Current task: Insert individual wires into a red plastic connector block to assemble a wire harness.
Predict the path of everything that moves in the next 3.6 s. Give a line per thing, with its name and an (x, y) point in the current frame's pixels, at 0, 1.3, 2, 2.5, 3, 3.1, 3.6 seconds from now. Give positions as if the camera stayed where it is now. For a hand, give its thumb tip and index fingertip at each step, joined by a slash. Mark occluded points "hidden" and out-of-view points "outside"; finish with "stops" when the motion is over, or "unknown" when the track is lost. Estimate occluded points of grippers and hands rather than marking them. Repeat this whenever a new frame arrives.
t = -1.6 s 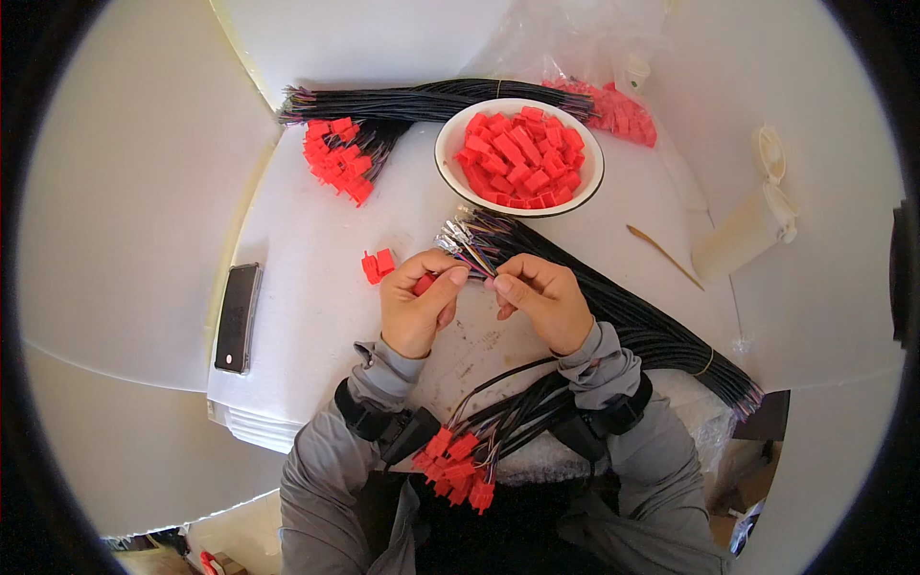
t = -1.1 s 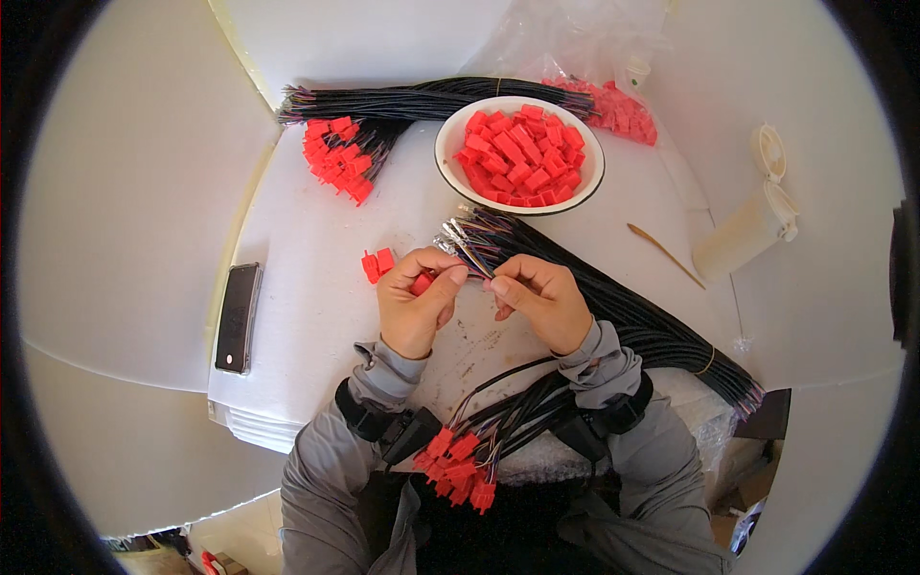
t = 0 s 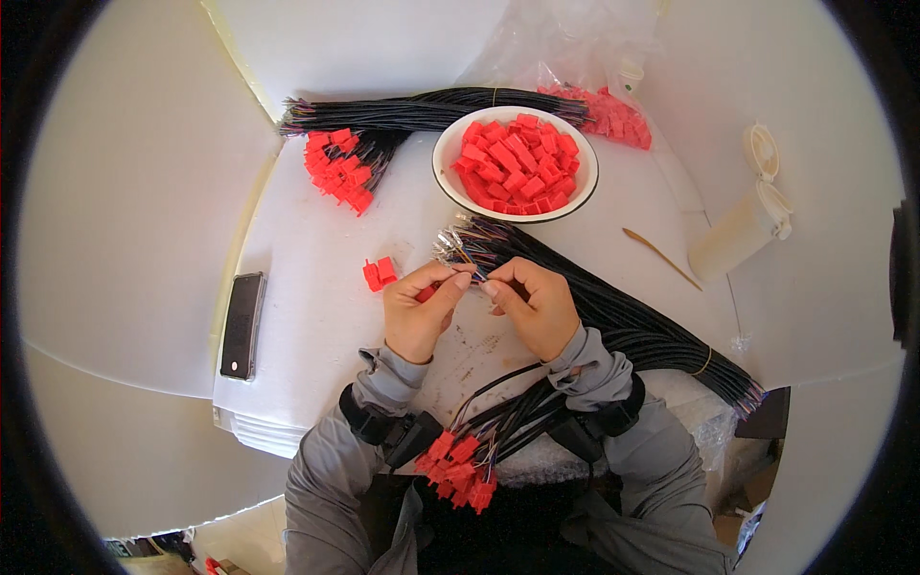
red plastic connector block: (425, 293) (446, 305) (439, 302) (435, 300) (443, 305) stops
black cable with colored wire ends: (484, 282) (486, 281) (484, 287) (479, 293) (487, 298) stops
left hand: (462, 278)/(468, 271) (473, 288)/(481, 263) (470, 284)/(475, 277) (467, 284)/(464, 282) (476, 292)/(476, 290) stops
right hand: (488, 288)/(493, 284) (486, 293)/(492, 284) (488, 287)/(490, 285) (486, 295)/(490, 295) (493, 284)/(493, 280) (493, 283)/(490, 277) (503, 271)/(497, 271)

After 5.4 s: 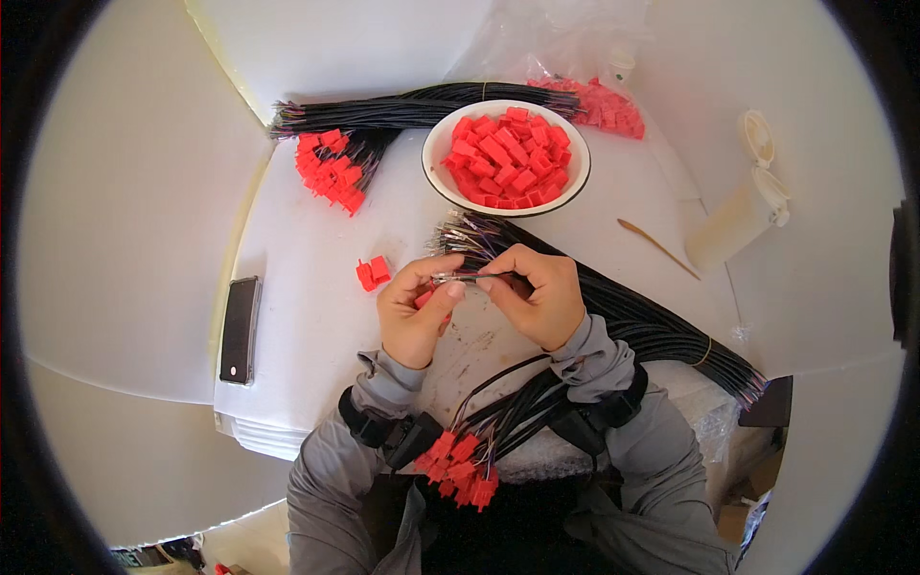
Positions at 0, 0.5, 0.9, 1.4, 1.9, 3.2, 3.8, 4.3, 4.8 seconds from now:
red plastic connector block: (425, 299) (425, 300) (420, 295) (437, 309) (430, 305) (450, 267) stops
black cable with colored wire ends: (496, 277) (489, 276) (484, 273) (477, 268) (479, 267) (517, 249) (516, 246) (513, 249) (509, 254)
left hand: (455, 283)/(456, 258) (462, 288)/(464, 264) (453, 279)/(456, 266) (453, 277)/(462, 262) (442, 272)/(451, 261) (429, 272)/(447, 239) (427, 268)/(437, 242) (442, 277)/(435, 256) (446, 278)/(439, 254)
right hand: (490, 281)/(493, 275) (482, 285)/(482, 272) (478, 287)/(475, 270) (471, 275)/(466, 270) (476, 273)/(476, 264) (502, 255)/(510, 249) (504, 256)/(513, 247) (501, 259)/(512, 249) (496, 267)/(506, 255)

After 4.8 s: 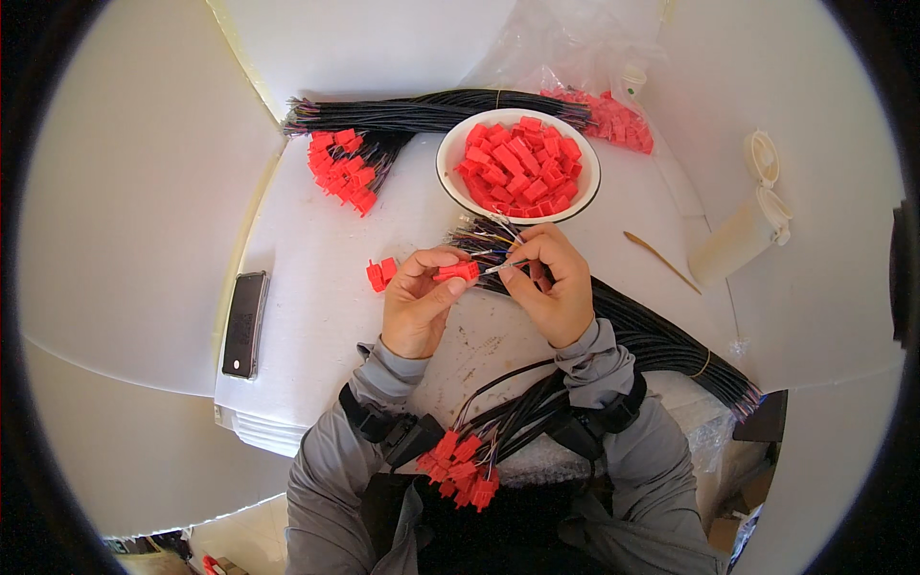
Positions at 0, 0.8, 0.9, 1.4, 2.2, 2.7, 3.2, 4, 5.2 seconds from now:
black cable with colored wire ends: (520, 262) (512, 267) (510, 269) (504, 267) (505, 268) (498, 276) (500, 267) stops
right hand: (507, 274)/(516, 262) (504, 277)/(508, 265) (503, 278)/(506, 265) (499, 275)/(504, 265) (494, 275)/(500, 266) (488, 280)/(492, 273) (493, 275)/(498, 268) (496, 272)/(499, 264) (498, 271)/(507, 267)

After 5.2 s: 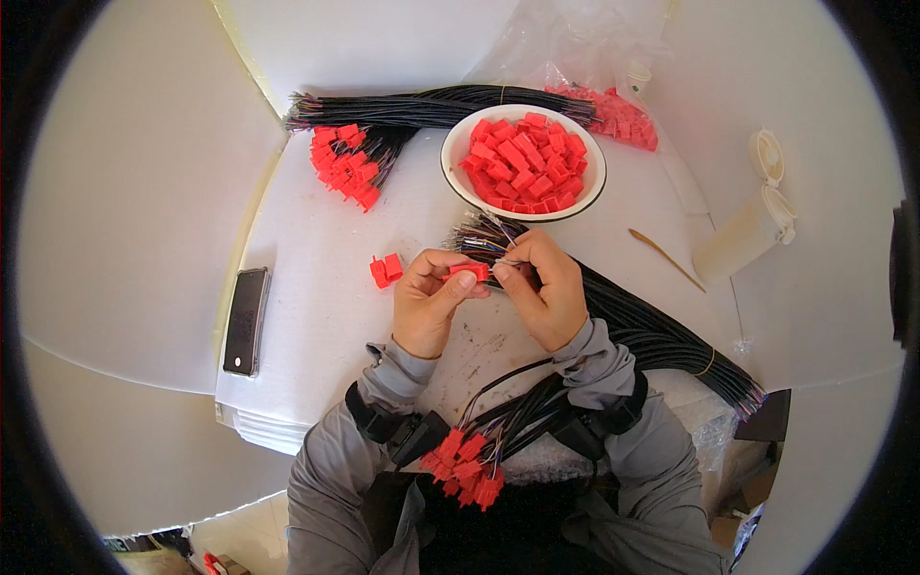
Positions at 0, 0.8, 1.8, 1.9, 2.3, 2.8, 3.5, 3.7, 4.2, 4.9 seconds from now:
left hand: (465, 275)/(464, 260) (466, 276)/(463, 262) (455, 267)/(465, 263) (454, 269)/(465, 264) (450, 263)/(463, 254) (446, 261)/(459, 256) (452, 264)/(460, 258) (452, 265)/(461, 260) (461, 272)/(463, 263) (455, 264)/(463, 250)
right hand: (505, 268)/(513, 263) (502, 270)/(508, 262) (493, 280)/(492, 261) (494, 278)/(493, 261) (511, 262)/(509, 255) (512, 263)/(512, 256) (503, 267)/(504, 260) (502, 269)/(501, 262) (499, 274)/(501, 269) (497, 277)/(494, 263)

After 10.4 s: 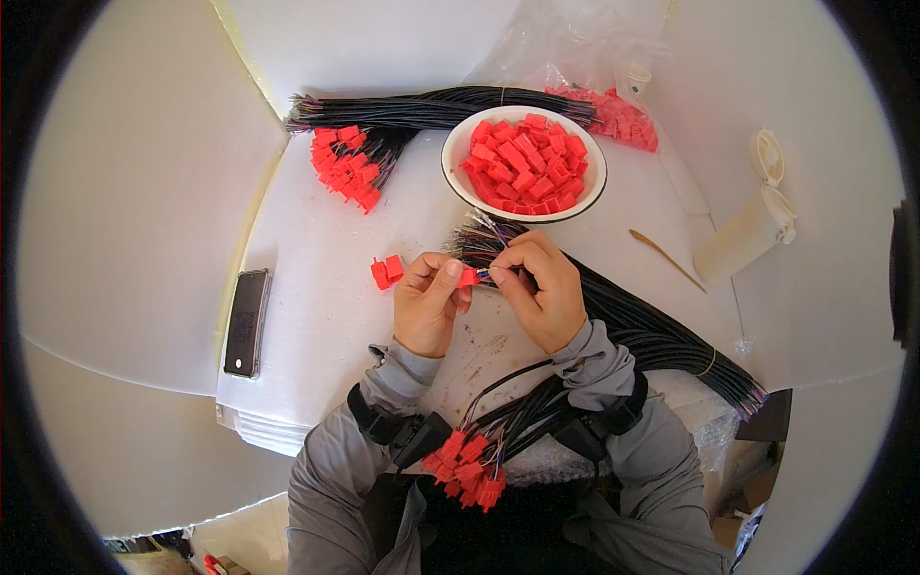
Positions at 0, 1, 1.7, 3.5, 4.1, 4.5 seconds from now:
red plastic connector block: (467, 277) (476, 277) (473, 274) (434, 290) (442, 289) (441, 286)
black cable with colored wire ends: (503, 270) (507, 271) (509, 268) (490, 279) stops
left hand: (451, 262)/(454, 268) (462, 273)/(466, 265) (467, 275)/(470, 259) (464, 275)/(466, 264) (475, 281)/(471, 272) (471, 278)/(469, 271)
right hand: (501, 271)/(506, 266) (502, 272)/(504, 266) (503, 272)/(506, 264) (492, 288)/(498, 265) stops

